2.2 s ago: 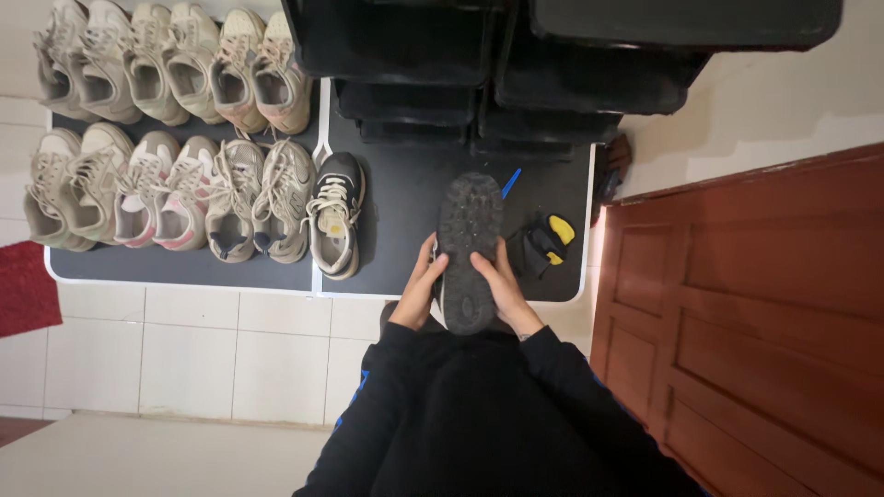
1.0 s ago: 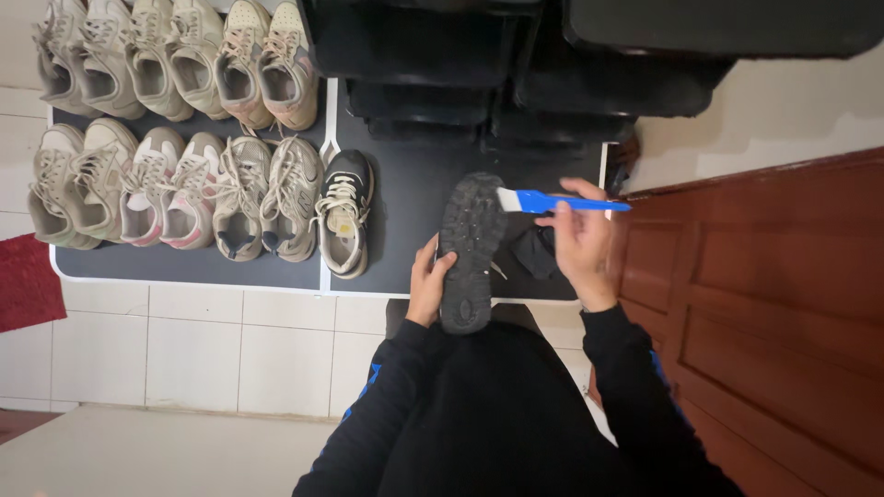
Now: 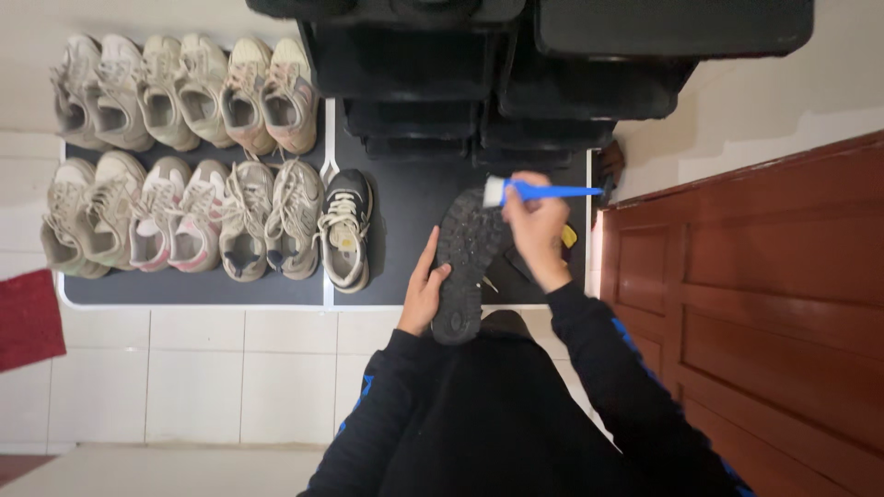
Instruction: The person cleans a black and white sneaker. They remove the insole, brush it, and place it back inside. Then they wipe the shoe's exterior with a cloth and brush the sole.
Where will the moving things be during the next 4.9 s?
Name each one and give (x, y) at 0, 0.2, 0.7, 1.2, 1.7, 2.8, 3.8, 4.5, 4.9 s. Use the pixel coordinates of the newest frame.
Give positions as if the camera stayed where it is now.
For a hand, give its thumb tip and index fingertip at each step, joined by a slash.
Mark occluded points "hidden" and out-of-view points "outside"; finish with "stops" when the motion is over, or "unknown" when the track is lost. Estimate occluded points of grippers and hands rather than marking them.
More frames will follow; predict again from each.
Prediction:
black and white sneaker: (466, 262) (455, 260) (458, 261) (467, 258) (468, 254) (468, 257) (443, 236) (446, 228) (443, 227)
blue brush with white bristles: (539, 192) (505, 243) (509, 226) (511, 206) (538, 192) (486, 218) (485, 230) (503, 240) (498, 266)
left hand: (447, 267)/(436, 226) (438, 263)/(428, 222) (443, 264)/(435, 222) (450, 262)/(443, 220) (447, 261)/(439, 219) (451, 264)/(443, 220) (422, 239)/(414, 201) (427, 234)/(415, 193) (426, 236)/(410, 192)
right hand: (504, 188)/(507, 178) (473, 233)/(479, 233) (486, 218)/(492, 210) (484, 213)/(489, 208) (511, 189)/(517, 171) (476, 212)/(482, 213) (470, 233)/(470, 226) (491, 238)/(487, 226) (496, 264)/(493, 253)

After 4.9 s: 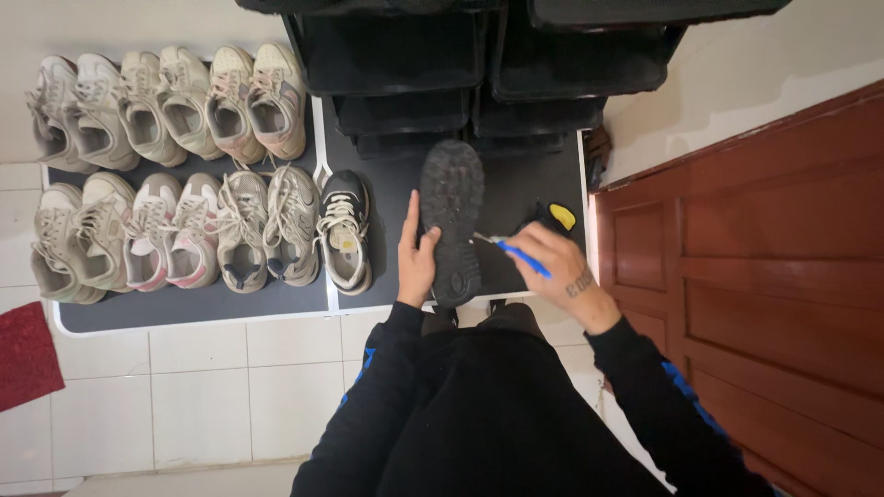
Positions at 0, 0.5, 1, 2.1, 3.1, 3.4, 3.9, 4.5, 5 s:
blue brush with white bristles: (517, 254) (534, 251) (519, 230) (537, 316) (491, 193) (483, 225) (502, 148) (512, 208) (545, 214)
left hand: (435, 232)/(416, 190) (437, 230)/(418, 189) (447, 236)/(425, 195) (440, 227)/(424, 189) (436, 245)/(422, 201) (428, 247)/(416, 201) (442, 253)/(429, 206) (434, 246)/(424, 202) (434, 234)/(421, 191)
right hand: (510, 254)/(506, 243) (508, 244)/(498, 252) (481, 245)/(487, 239) (482, 277)/(473, 258) (481, 182)/(481, 170) (488, 219)/(489, 210) (491, 152)/(493, 142) (491, 225)/(489, 209) (489, 217)/(485, 202)

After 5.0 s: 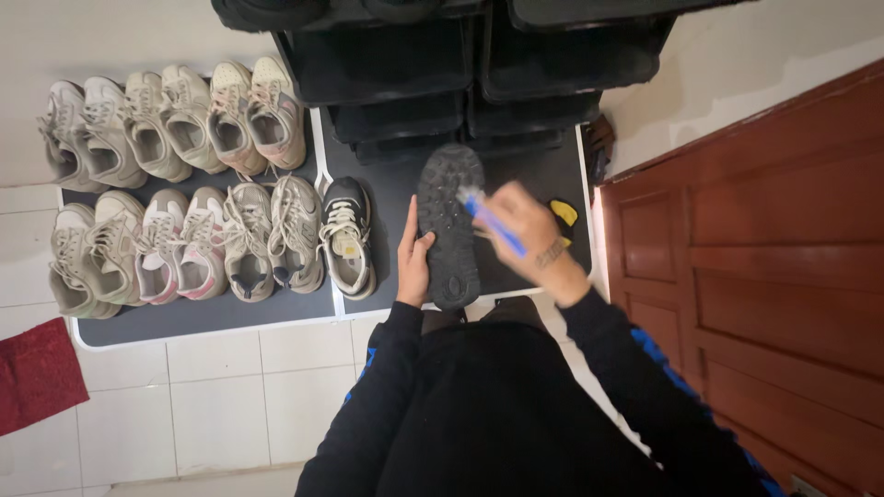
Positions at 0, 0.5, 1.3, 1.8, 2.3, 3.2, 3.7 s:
black and white sneaker: (450, 226) (410, 224) (418, 239) (456, 234) (435, 218) (436, 244) (430, 218)
blue brush with white bristles: (490, 222) (502, 249) (462, 210) stops
black and yellow cloth: (559, 221) (559, 221) (559, 221) (516, 180) (435, 234) (431, 230) (506, 321)
left hand: (429, 239)/(415, 197) (372, 237)/(388, 228) (374, 245)/(396, 235) (431, 228)/(416, 198) (416, 218)/(399, 193) (422, 240)/(409, 208) (391, 222)/(417, 209)
right hand: (480, 220)/(475, 205) (493, 259)/(495, 260) (520, 237)/(553, 199) (514, 185)/(526, 151) (436, 264)/(423, 237) (434, 258)/(422, 233) (510, 310)/(506, 292)

